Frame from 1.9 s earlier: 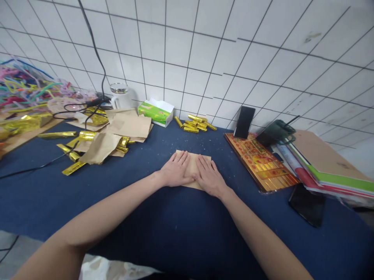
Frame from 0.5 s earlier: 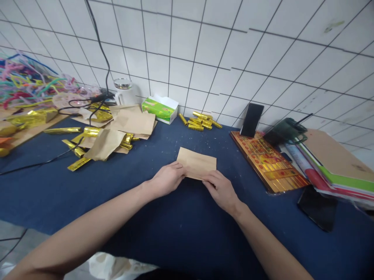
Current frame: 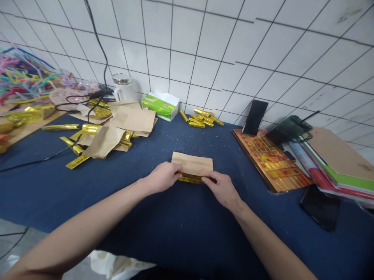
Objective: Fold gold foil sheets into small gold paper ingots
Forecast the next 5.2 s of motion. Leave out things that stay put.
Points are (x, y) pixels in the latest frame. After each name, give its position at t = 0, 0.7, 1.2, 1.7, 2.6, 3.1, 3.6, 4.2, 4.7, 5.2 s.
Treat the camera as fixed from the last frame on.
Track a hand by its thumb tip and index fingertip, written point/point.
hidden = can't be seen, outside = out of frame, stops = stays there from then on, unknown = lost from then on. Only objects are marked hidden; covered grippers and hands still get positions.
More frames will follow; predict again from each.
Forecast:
gold foil sheet with brown paper backing: (192, 168) (192, 168) (195, 168) (193, 167) (200, 165) (202, 170) (202, 171) (198, 175) (198, 182) (198, 182)
left hand: (180, 174)/(181, 178) (178, 173)/(180, 171) (177, 170)/(186, 160) (197, 206)/(193, 181) (193, 199)/(193, 172) (193, 181)/(191, 168) (195, 182)/(194, 165) (184, 177)/(197, 167) (190, 180)/(195, 168) (188, 195)/(193, 183)
right hand: (204, 178)/(199, 178) (204, 176)/(200, 177) (204, 176)/(200, 171) (204, 176)/(200, 172) (193, 190)/(190, 179) (185, 210)/(187, 190) (188, 212)/(187, 198) (186, 217)/(183, 201) (194, 166)/(187, 159) (190, 169)/(188, 158)

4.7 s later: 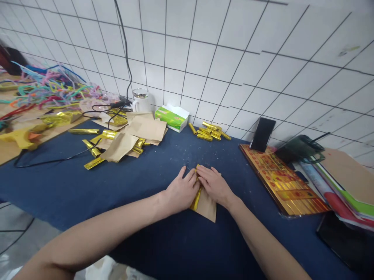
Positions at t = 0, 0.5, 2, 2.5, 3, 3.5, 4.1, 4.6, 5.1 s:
gold foil sheet with brown paper backing: (204, 194) (203, 195) (190, 192) (191, 192) (196, 191) (196, 184) stops
left hand: (195, 192)/(201, 180) (193, 207)/(199, 196) (178, 188)/(182, 183) (177, 193)/(185, 184) (180, 187)/(187, 180) (186, 189)/(186, 187) (182, 186)/(187, 184) stops
right hand: (200, 177)/(193, 170) (196, 180)/(194, 169) (196, 186)/(196, 177) (196, 197)/(196, 181) (203, 211)/(200, 193) (206, 197)/(199, 195) (208, 194)/(205, 195) (208, 193)/(202, 184) (207, 195)/(199, 188)

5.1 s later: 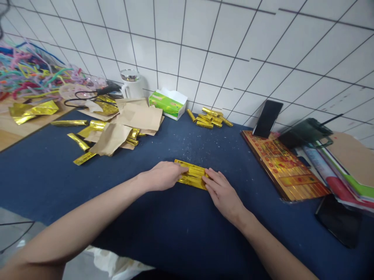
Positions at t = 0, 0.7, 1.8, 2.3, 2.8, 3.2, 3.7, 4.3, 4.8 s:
left hand: (180, 176)/(187, 174) (182, 173)/(185, 171) (196, 205)/(190, 186) (189, 192)/(188, 186) (191, 192)/(191, 180) (191, 192)/(192, 178) (190, 191)/(195, 176) unknown
right hand: (208, 185)/(201, 179) (209, 185)/(201, 178) (205, 186)/(199, 177) (204, 189)/(198, 178) (206, 184)/(197, 173) (201, 177)/(192, 167) (198, 181)/(193, 167) (194, 195)/(195, 166) (195, 184)/(195, 162)

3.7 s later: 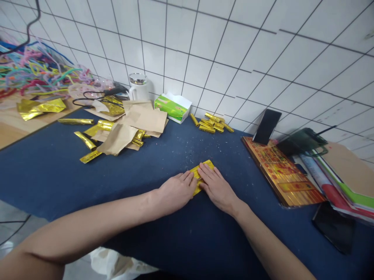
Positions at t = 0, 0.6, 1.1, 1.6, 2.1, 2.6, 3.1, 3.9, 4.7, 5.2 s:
right hand: (201, 184)/(196, 170) (197, 197)/(198, 169) (198, 186)/(198, 165) unknown

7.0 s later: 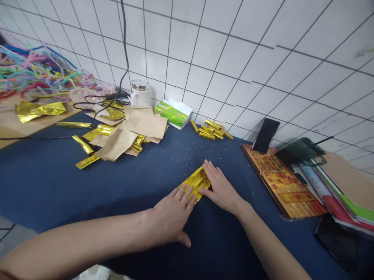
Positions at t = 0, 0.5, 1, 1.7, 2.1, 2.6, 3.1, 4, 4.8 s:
left hand: (192, 247)/(198, 197) (191, 247)/(198, 196) (188, 254)/(193, 203) (188, 254)/(192, 201) (186, 253)/(194, 202) (189, 253)/(192, 202) (189, 253)/(193, 202) (175, 237)/(186, 191) (188, 259)/(196, 201)

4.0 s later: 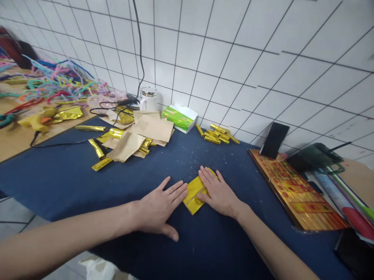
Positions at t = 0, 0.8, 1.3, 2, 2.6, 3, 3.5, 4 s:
left hand: (179, 239)/(190, 193) (191, 262)/(201, 204) (191, 264)/(202, 207) (194, 262)/(201, 212) (194, 264)/(200, 213) (194, 261)/(201, 213) (194, 259)/(201, 211) (194, 256)/(201, 210)

